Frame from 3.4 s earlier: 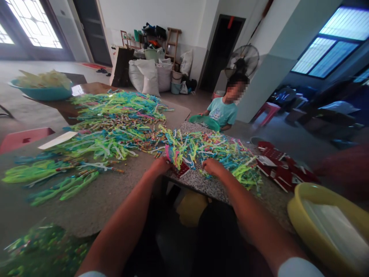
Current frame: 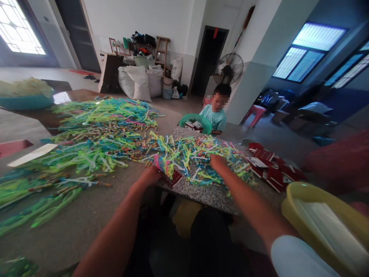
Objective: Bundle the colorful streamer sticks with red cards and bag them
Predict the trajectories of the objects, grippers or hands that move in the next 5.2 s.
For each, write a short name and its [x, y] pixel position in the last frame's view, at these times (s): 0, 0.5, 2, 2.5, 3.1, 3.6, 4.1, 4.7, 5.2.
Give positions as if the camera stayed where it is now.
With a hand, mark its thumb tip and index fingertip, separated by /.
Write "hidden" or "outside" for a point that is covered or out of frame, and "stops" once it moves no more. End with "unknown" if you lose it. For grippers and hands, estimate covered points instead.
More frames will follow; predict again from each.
blue streamer stick: [208, 157] [196, 167] hidden hidden hidden hidden hidden hidden hidden
yellow-green streamer stick: hidden hidden hidden hidden hidden hidden hidden [246, 168] [241, 156]
right hand: [213, 160]/[211, 160] [198, 164]/[200, 168] [173, 185]/[172, 184] [167, 189]/[160, 186] [182, 168]/[182, 167] [209, 171]/[207, 173] [230, 162]/[227, 161] [249, 172]/[244, 169] [240, 169]/[240, 169]

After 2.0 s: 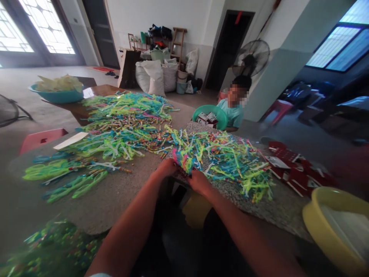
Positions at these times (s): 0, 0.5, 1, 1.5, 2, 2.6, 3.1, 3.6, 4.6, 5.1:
bundle of colorful streamer sticks with red card: [183, 162] [177, 158] [175, 159] [178, 160] [174, 159] [178, 160] [179, 163] [181, 165] [178, 164] [178, 164]
yellow-green streamer stick: hidden hidden hidden hidden hidden [263, 168] [259, 154] hidden hidden hidden
right hand: [186, 177]/[184, 176] [180, 180]/[174, 177] [194, 162]/[195, 161] [222, 167]/[220, 169] [246, 160]/[242, 159] [267, 172]/[261, 168] [257, 167]/[257, 168] unknown

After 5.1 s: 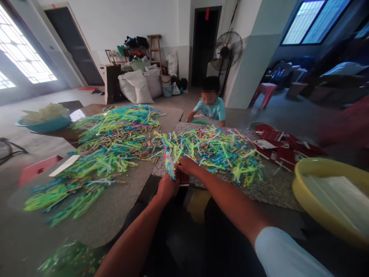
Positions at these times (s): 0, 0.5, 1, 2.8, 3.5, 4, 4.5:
bundle of colorful streamer sticks with red card: [171, 165] [169, 165] [168, 164] [164, 167] [166, 165] [162, 166] [161, 163]
left hand: [176, 179]/[177, 176] [175, 179]/[174, 176] [174, 177]/[173, 175] [169, 180]/[171, 175] [172, 178]/[172, 174] [168, 178]/[167, 174] [170, 177]/[169, 173]
right hand: [177, 166]/[179, 166] [187, 155]/[185, 154] [194, 154]/[196, 155] unknown

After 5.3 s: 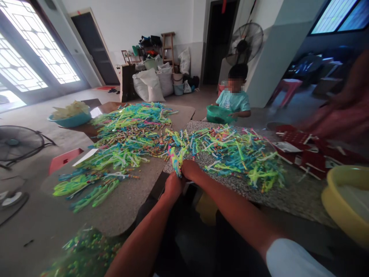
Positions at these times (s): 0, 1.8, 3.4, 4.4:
right hand: [183, 168]/[184, 168] [191, 158]/[196, 158] [184, 169]/[186, 169] [184, 168]/[185, 166]

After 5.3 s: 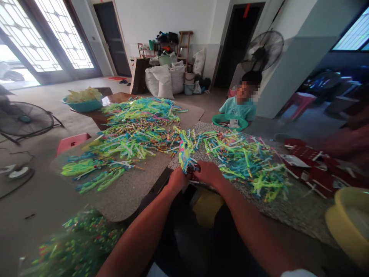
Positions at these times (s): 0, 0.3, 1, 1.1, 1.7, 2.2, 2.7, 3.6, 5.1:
right hand: [197, 170]/[198, 168] [201, 163]/[201, 161] [195, 164]/[196, 163] [200, 163]/[200, 163] [191, 165]/[192, 165] [190, 165]/[192, 166] [188, 167]/[190, 166] [206, 155]/[206, 161] [188, 169]/[187, 170]

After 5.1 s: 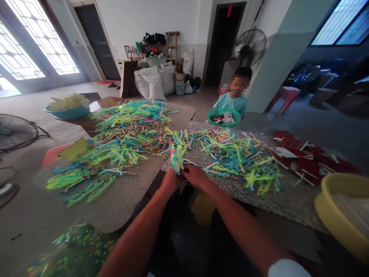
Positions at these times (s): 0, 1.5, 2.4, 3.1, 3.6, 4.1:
green streamer stick: hidden hidden [194, 147] [200, 146] [191, 162] hidden
left hand: [183, 176]/[183, 171] [175, 174]/[174, 172] [177, 174]/[175, 171] [180, 177]/[179, 170] stops
right hand: [182, 171]/[181, 172] [189, 161]/[187, 161] [196, 155]/[195, 153] [195, 161]/[195, 162] [182, 171]/[182, 170] [181, 172]/[182, 173]

